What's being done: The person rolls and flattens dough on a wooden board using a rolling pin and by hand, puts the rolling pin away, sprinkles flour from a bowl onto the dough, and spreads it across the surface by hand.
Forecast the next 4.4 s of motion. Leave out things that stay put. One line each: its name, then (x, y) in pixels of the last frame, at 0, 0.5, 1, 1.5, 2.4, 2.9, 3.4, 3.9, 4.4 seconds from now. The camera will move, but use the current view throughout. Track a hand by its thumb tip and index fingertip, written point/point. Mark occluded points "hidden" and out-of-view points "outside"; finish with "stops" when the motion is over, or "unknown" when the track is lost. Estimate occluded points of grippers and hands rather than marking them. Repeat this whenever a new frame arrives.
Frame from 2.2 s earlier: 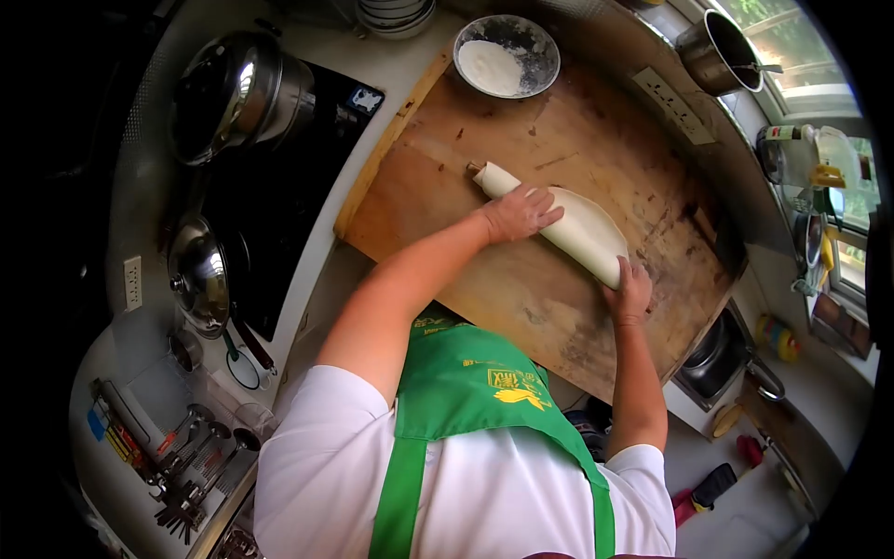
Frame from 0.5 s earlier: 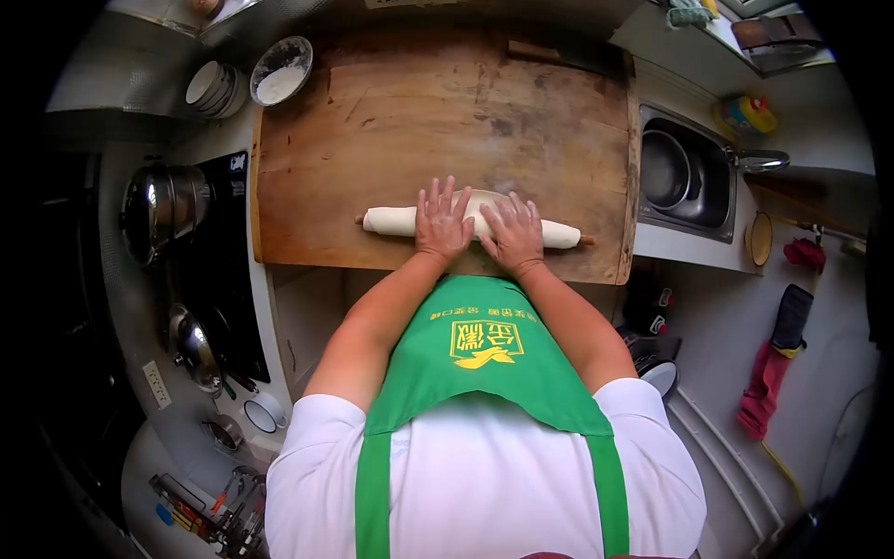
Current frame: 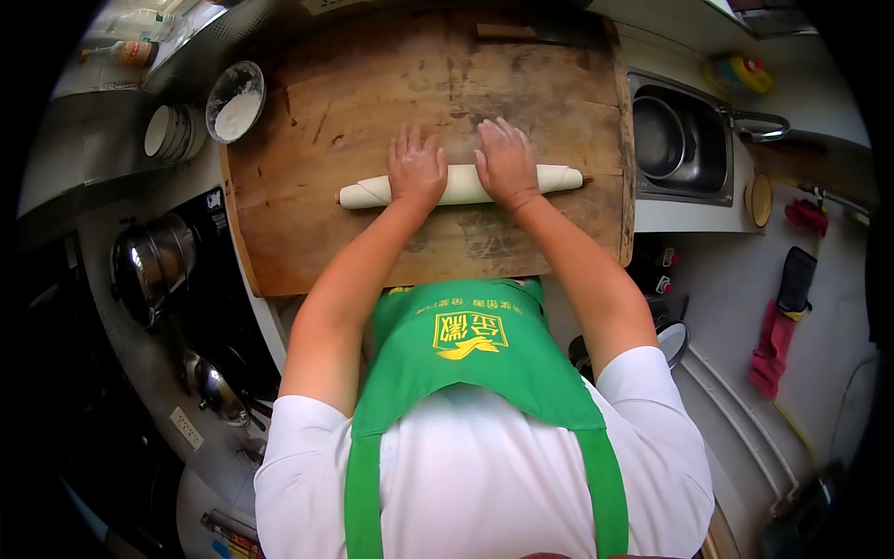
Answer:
pale dough sheet: (462, 184) (457, 158) (454, 138) (458, 126) (508, 219) (494, 223) (490, 191) (486, 143) (483, 114)
wooden rolling pin: (462, 186) (460, 158) (458, 138) (460, 127) (507, 228) (497, 229) (492, 191) (486, 143) (483, 114)
left hand: (441, 165)/(433, 150) (432, 131)/(429, 113) (384, 127)/(382, 102) (391, 132)/(382, 114) (443, 215)/(428, 214) (471, 222)/(469, 191) (431, 180)/(424, 156) (408, 112)/(400, 102) (410, 110)/(410, 89)
right hand: (471, 171)/(477, 141) (450, 138)/(460, 113) (499, 116)/(505, 92) (514, 123)/(525, 106) (573, 210)/(579, 214) (495, 233)/(503, 208) (525, 164)/(535, 140) (552, 99)/(556, 97) (544, 91)/(551, 89)

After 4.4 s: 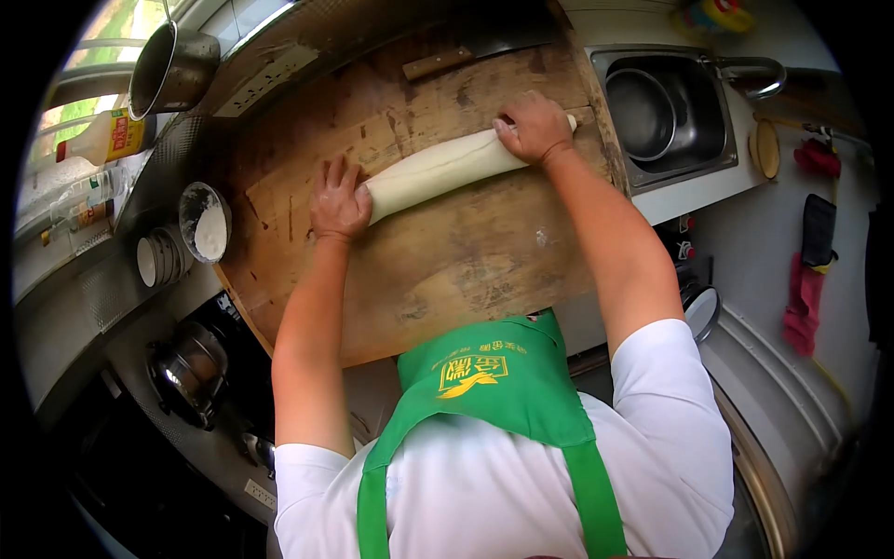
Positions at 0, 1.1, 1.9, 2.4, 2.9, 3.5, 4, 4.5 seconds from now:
pale dough sheet: (439, 169) (521, 216) (483, 257) (478, 238) (461, 162) (458, 133) (482, 291) (431, 302)
wooden rolling pin: (439, 169) (520, 217) (486, 257) (480, 238) (465, 170) (458, 133) (482, 291) (433, 301)
left hand: (364, 188)/(356, 164) (454, 217)/(435, 214) (442, 255)/(434, 224) (402, 246)/(384, 218) (380, 177)/(358, 152) (366, 143)/(361, 150) (406, 294)/(398, 294) (418, 308)/(381, 289)
right hand: (495, 123)/(504, 113) (596, 188)/(602, 188) (508, 246)/(513, 215) (539, 216)/(546, 186) (524, 140)/(533, 119) (531, 86)/(548, 95) (552, 259)/(562, 262) (438, 311)/(432, 284)

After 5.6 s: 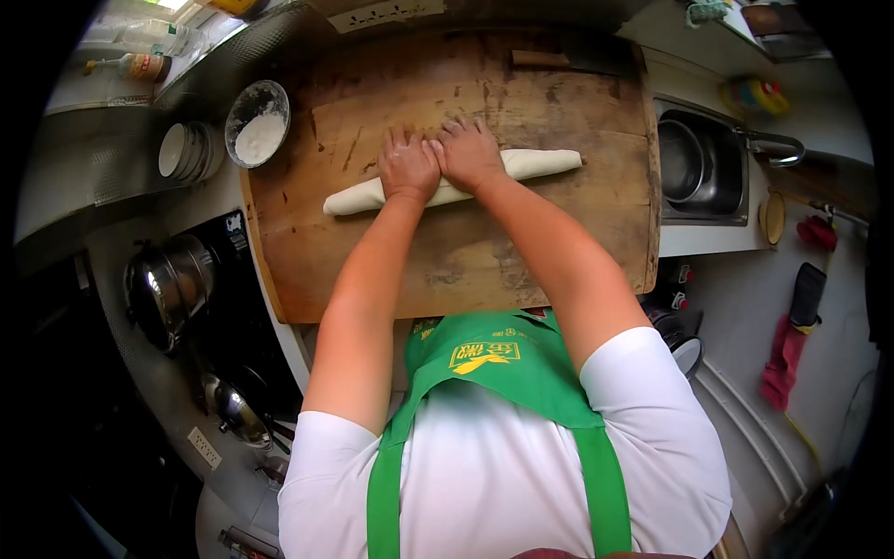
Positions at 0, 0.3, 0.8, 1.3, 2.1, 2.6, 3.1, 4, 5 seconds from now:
pale dough sheet: (451, 179) (453, 183) (442, 137) (414, 113) (299, 246) (386, 295) (478, 292) (479, 228) (474, 162)
wooden rolling pin: (454, 179) (454, 183) (442, 137) (414, 113) (299, 246) (386, 295) (478, 292) (480, 231) (474, 162)
left hand: (429, 153)/(420, 139) (401, 190)/(385, 164) (357, 136)/(350, 129) (354, 115)/(348, 118) (250, 261)/(254, 261) (326, 308)/(325, 308) (449, 292)/(433, 267) (406, 218)/(398, 191) (399, 128)/(391, 120)
right hand: (435, 156)/(441, 140) (498, 169)/(504, 138) (502, 102)/(511, 86) (497, 121)/(499, 85) (358, 237)/(366, 203) (460, 293)/(467, 259) (515, 316)/(519, 279) (540, 218)/(545, 192) (530, 127)/(537, 125)

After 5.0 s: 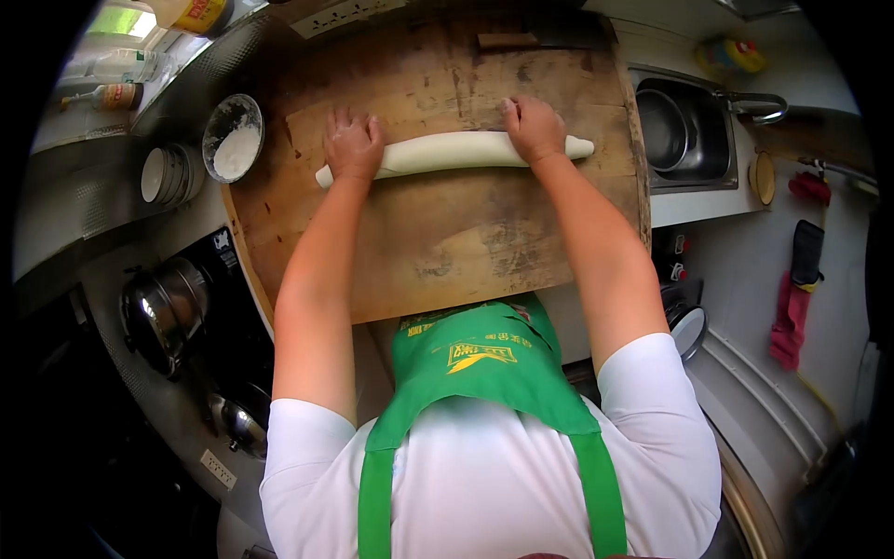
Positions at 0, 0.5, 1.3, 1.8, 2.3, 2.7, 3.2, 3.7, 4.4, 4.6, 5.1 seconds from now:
pale dough sheet: (453, 151) (441, 119) (447, 112) (476, 162) (481, 189) (473, 193) (435, 158) (423, 166) (425, 192) (425, 196) (427, 182)
wooden rolling pin: (453, 151) (440, 119) (449, 124) (477, 223) (486, 263) (485, 277) (423, 233) (403, 258) (396, 301) (394, 311) (569, 203)
left hand: (374, 125)/(365, 119) (368, 89)/(351, 76) (395, 125)/(379, 101) (419, 217)/(421, 186) (448, 292)/(457, 263) (424, 289)/(422, 266) (364, 224)/(365, 210) (377, 251)/(357, 222) (399, 300)/(367, 282) (431, 304)/(410, 276) (415, 280)/(380, 259)
right hand: (505, 109)/(513, 107) (489, 81)/(510, 65) (470, 103)/(487, 69) (507, 226)/(517, 192) (522, 284)/(525, 256) (545, 281)/(551, 258) (487, 247)/(495, 225) (488, 285)/(491, 263) (472, 326)/(465, 312) (486, 304)/(474, 298) (592, 295)/(605, 280)

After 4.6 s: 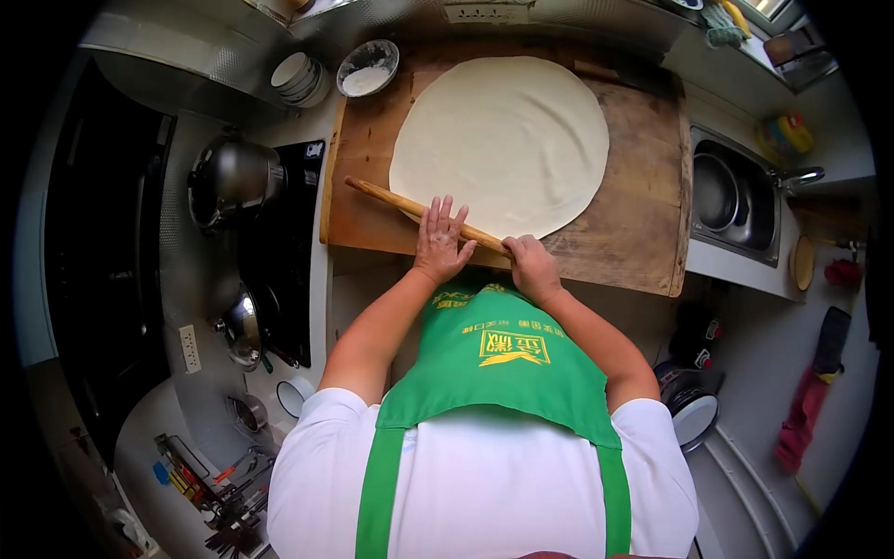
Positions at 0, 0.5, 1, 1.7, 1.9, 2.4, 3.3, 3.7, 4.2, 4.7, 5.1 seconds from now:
pale dough sheet: (500, 147) (504, 146) (501, 150) (494, 148) (487, 144) (495, 144) (488, 136) (477, 135) (478, 142) (476, 139) (486, 147)
wooden rolling pin: (440, 221) (614, 197) (634, 186) (617, 144) stops
left hand: (471, 243)/(464, 206) (465, 222)/(444, 192) (409, 175)/(399, 194) (391, 161)/(393, 163) (384, 124)/(382, 126) (459, 179)/(466, 149) (400, 162)/(402, 153) (407, 134)/(410, 118) (382, 153)/(379, 132) (426, 126)/(426, 106) (404, 157)/(391, 133)
right hand: (518, 254)/(510, 241) (616, 297)/(631, 282) (622, 263)/(634, 251) (582, 111)/(596, 118) (591, 146)/(597, 156) (516, 153)/(551, 126) (411, 164)/(413, 130) (384, 223)/(376, 207) (399, 169)/(385, 154) (486, 86)/(494, 64) (520, 164)/(554, 144)

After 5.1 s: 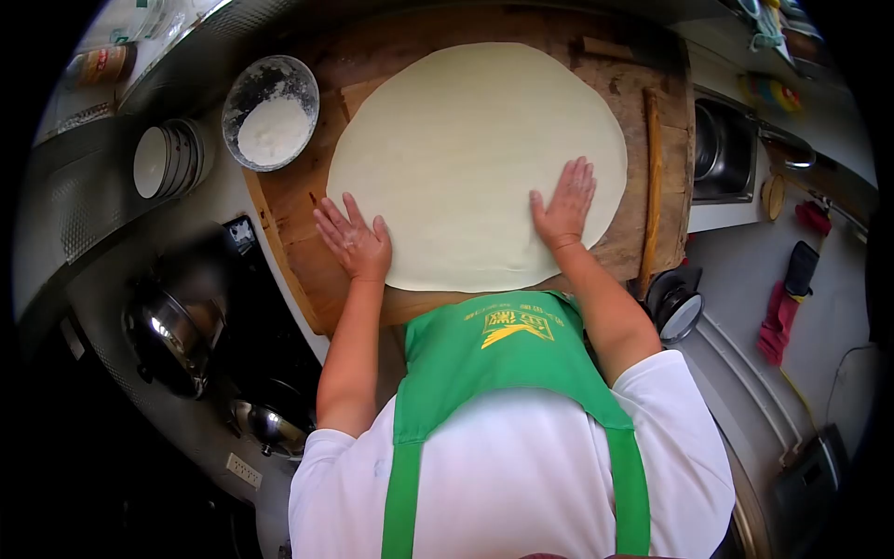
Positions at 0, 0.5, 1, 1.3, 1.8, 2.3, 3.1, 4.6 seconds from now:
pale dough sheet: (476, 168) (485, 170) (485, 171) (485, 171) (483, 171) (487, 176) (478, 167) (485, 150)
wooden rolling pin: (654, 193) (654, 193) (668, 212) (617, 224) (539, 285) (541, 289) (525, 270) (532, 231)
left hand: (377, 218)/(345, 193) (461, 241)/(449, 207) (375, 284)/(350, 278) (404, 285)/(401, 278) (461, 287)/(475, 281) (485, 277)/(499, 277) (497, 266)/(497, 247) (505, 241)/(484, 204)
right hand: (533, 192)/(569, 160) (556, 198)/(573, 165) (638, 243)/(662, 231) (624, 258)/(635, 245) (579, 257)/(572, 247) (566, 282)/(568, 275) (549, 256)/(542, 242) (548, 220)/(551, 182)

